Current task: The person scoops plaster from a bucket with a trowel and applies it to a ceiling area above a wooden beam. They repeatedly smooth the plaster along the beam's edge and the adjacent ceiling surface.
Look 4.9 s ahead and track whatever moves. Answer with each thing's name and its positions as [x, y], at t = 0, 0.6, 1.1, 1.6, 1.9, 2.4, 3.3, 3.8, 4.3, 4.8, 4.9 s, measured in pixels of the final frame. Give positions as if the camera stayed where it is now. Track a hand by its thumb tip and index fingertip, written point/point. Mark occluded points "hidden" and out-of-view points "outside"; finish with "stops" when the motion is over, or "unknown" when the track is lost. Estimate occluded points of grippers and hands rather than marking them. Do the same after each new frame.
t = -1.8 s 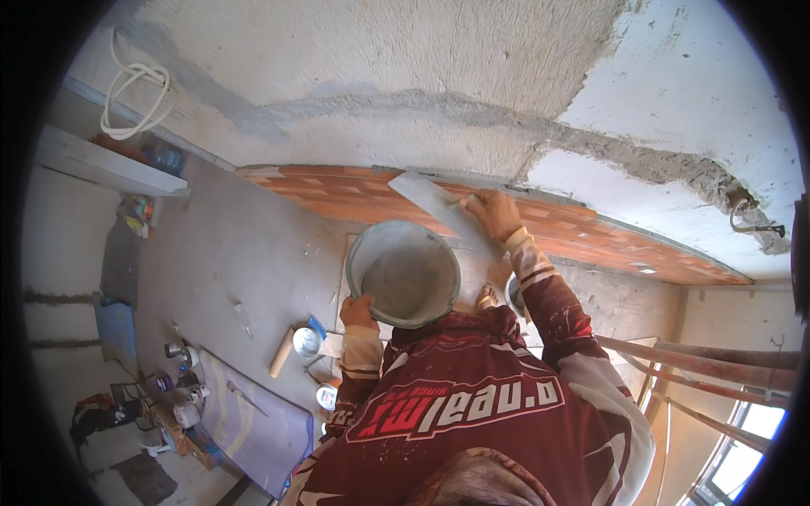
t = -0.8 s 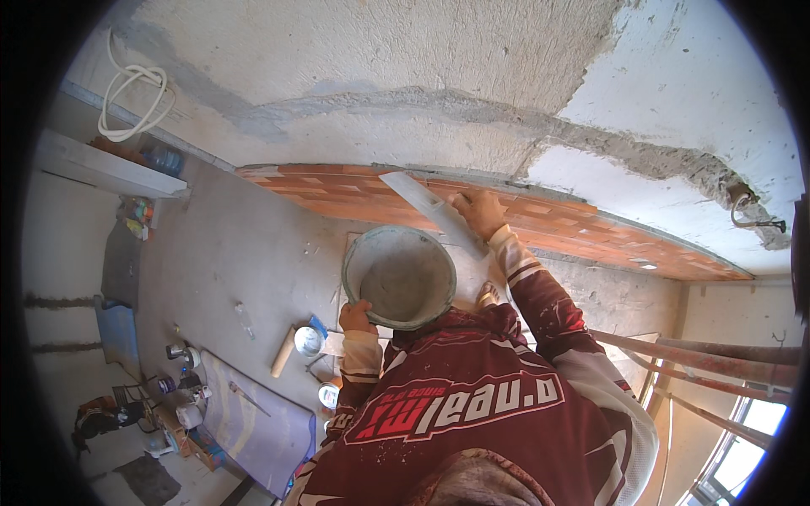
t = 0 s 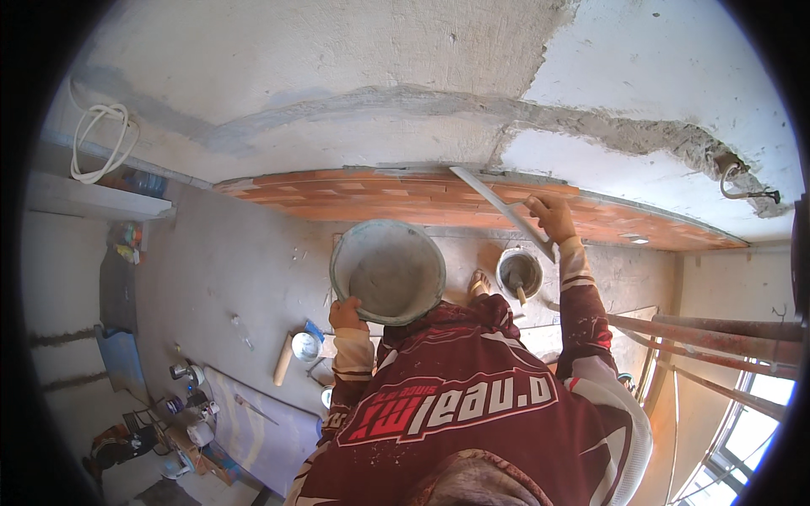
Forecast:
rectangular metal plastering trowel: [505, 211] [424, 262] [422, 256] [422, 209] [424, 200] [427, 199] [407, 212] [412, 204] [409, 214] [434, 208] [451, 207]
left hand: [356, 300]/[348, 304] [358, 290]/[353, 284] [354, 289]/[349, 289] [351, 293]/[345, 294] [345, 304]/[340, 302] [348, 307]/[341, 309] stops
right hand: [530, 200]/[530, 203] [432, 251]/[439, 241] [441, 253]/[442, 234] [439, 204]/[448, 189] [438, 182]/[449, 187] [440, 177]/[451, 187] [424, 197]/[432, 194] [433, 192]/[441, 196] [427, 199]/[434, 201] [456, 194]/[462, 197] [473, 193]/[477, 197]

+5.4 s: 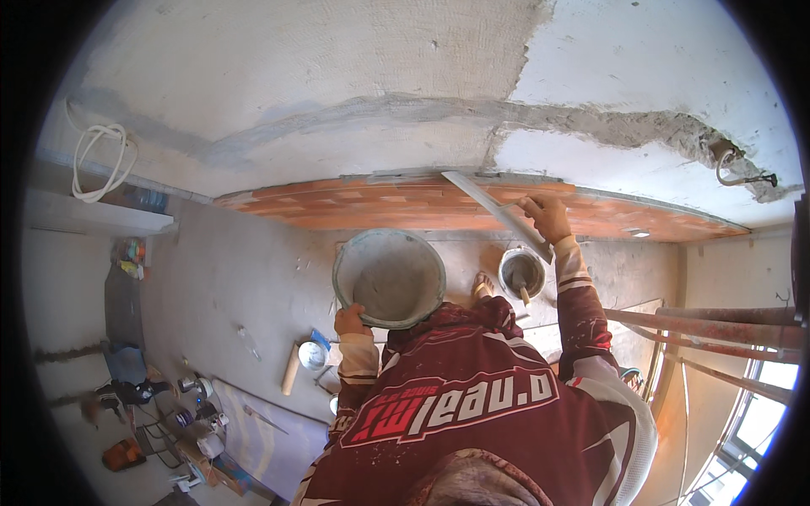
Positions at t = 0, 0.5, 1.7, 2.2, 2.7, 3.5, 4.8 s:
green plastic bucket: [389, 278] [395, 275] [410, 260] [421, 258] [447, 255] [447, 265] [443, 265]
rectangular metal plastering trowel: [500, 213] [539, 217] [448, 250] [472, 248] [526, 211] [533, 201] [527, 212]
left hand: [361, 307]/[352, 309] [363, 301]/[358, 301] [378, 281]/[374, 278] [386, 276]/[381, 273] [412, 280]/[406, 279] [419, 294]/[411, 300] [414, 297]/[407, 302]
right hand: [523, 199]/[525, 203] [564, 205]/[562, 211] [448, 245]/[454, 233] [495, 252]/[498, 233] [546, 206]/[545, 196] [550, 182]/[552, 189] [551, 200]/[546, 202]

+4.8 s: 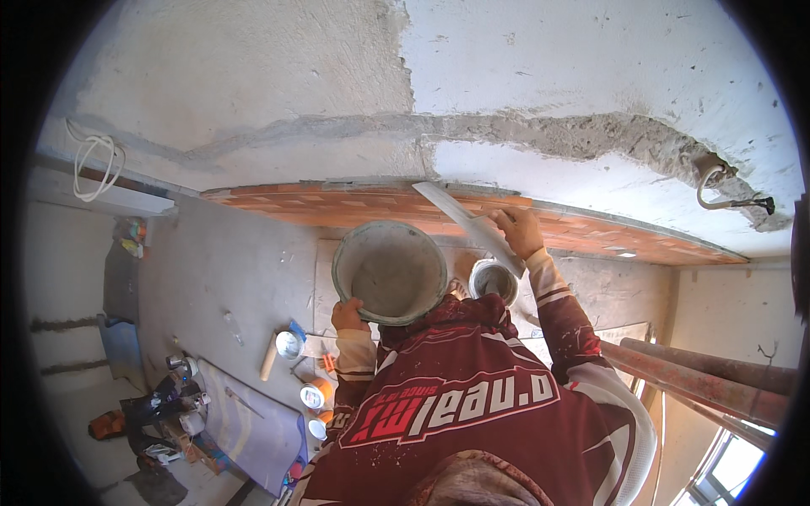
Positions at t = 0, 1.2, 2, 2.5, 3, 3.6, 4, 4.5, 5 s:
green plastic bucket: [389, 272] [393, 268] [383, 268] [334, 274] [301, 263] [310, 265] stops
rectangular metal plastering trowel: [471, 225] [488, 233] [462, 265] [362, 263] [325, 257] [363, 216] [366, 211] [351, 216] [361, 220]
left hand: [357, 300]/[350, 304] [360, 294]/[353, 295] [354, 293]/[350, 289] [306, 296]/[298, 280] [275, 279]/[274, 271] [282, 286]/[281, 283] [286, 287]/[280, 292] stops
right hand: [496, 214]/[495, 215] [509, 229]/[515, 223] [484, 257]/[488, 243] [369, 259]/[373, 243] [344, 261]/[351, 243] [375, 203]/[387, 204] [378, 194]/[393, 199] [370, 211]/[382, 207] [375, 209]/[389, 205]

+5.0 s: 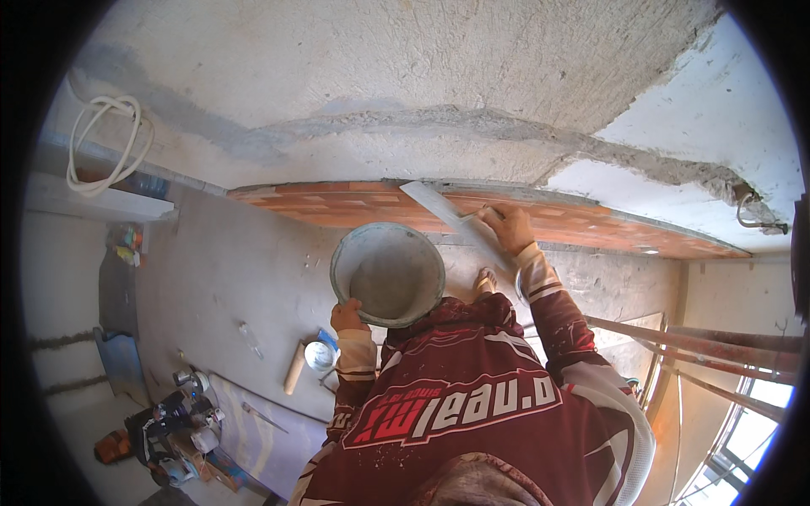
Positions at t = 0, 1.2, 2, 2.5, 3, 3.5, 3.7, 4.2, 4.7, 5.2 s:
rectangular metal plastering trowel: [462, 225] [454, 270] [438, 266] [460, 224] [467, 218] [483, 220] [485, 221] [440, 231] [462, 225] [487, 222]
left hand: [357, 303]/[350, 309] [361, 299]/[358, 299] [363, 293]/[358, 284] [362, 295]/[358, 292] [360, 302]/[355, 306] stops
right hand: [483, 214]/[490, 211] [468, 252]/[474, 247] [457, 269]/[460, 249] [481, 217]/[490, 206] [485, 203]/[490, 202] [501, 205]/[506, 203] [504, 206]/[510, 203] [462, 221]/[469, 216] [484, 214]/[488, 217] [510, 209]/[512, 210]

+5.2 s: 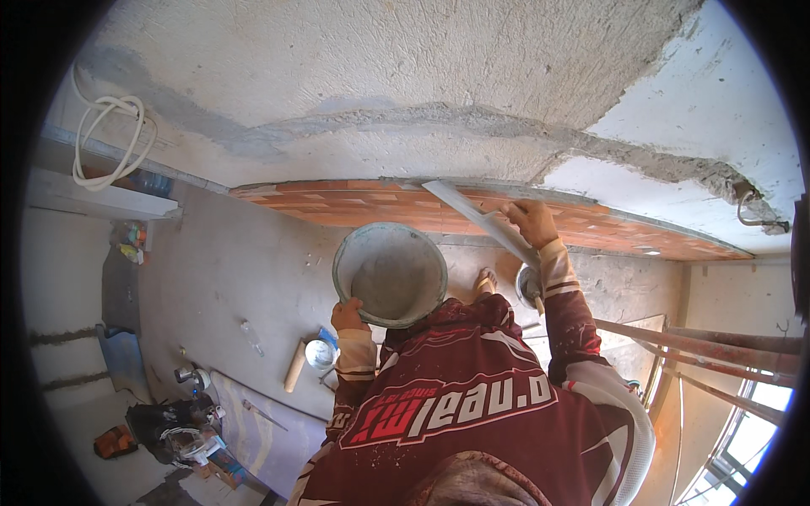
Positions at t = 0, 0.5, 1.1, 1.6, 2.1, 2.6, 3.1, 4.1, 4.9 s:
green plastic bucket: [390, 275] [393, 272] [394, 273] [394, 276] [387, 279] [361, 286] [342, 294] [334, 293] [363, 295]
rectangular metal plastering trowel: [483, 220] [442, 229] [480, 214] [490, 206] [465, 211] [398, 205] [389, 214] [480, 241] [527, 239]
left hand: [358, 301]/[352, 304] [360, 298]/[353, 300] [360, 296]/[355, 302] [361, 301]/[356, 309] [357, 303]/[354, 305] [338, 313]/[336, 315] [321, 325]/[317, 325] [306, 314]/[304, 316] [332, 317]/[327, 319]
right hand: [506, 207]/[510, 208] [463, 226]/[473, 214] [501, 214]/[510, 198] [510, 212]/[518, 193] [488, 218]/[496, 199] [406, 191]/[423, 181] [402, 201]/[419, 192] [504, 243]/[513, 242] [549, 238]/[558, 237]

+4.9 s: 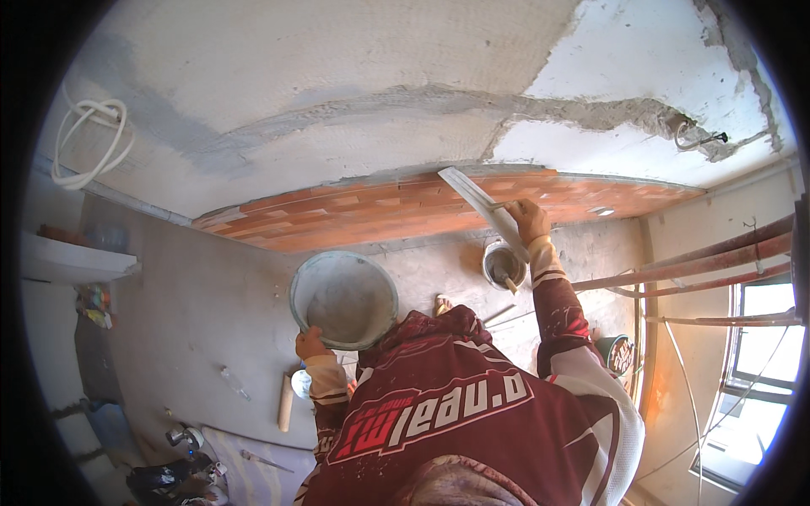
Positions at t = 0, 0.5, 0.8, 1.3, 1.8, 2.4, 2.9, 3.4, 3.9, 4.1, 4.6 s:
green plastic bucket: [343, 300] [388, 293] [396, 290] [349, 286] [300, 295] [288, 302] [290, 305] [278, 307] [283, 302] [290, 297] [308, 270]
rectangular metal plastering trowel: [489, 211] [537, 212] [557, 218] [546, 215] [487, 222] [412, 227] [380, 233] [315, 300] [319, 299] [318, 295] [338, 271]
left hand: [316, 328]/[312, 332] [359, 322]/[353, 323] [364, 317]/[359, 316] [315, 312]/[311, 307] [270, 318]/[268, 313] [259, 325]/[260, 322] [261, 326]/[262, 324] [251, 325]/[251, 318] [254, 313]/[249, 301] [261, 309]/[260, 306] [278, 289]/[276, 293]
right hand: [509, 204]/[516, 204] [556, 206]/[561, 204] [566, 226]/[573, 222] [537, 216]/[550, 212] [475, 217]/[492, 214] [392, 233]/[418, 221] [359, 246]/[383, 229] [331, 294]/[333, 275] [314, 286]/[321, 274] [322, 287]/[325, 271] [357, 273]/[352, 253]

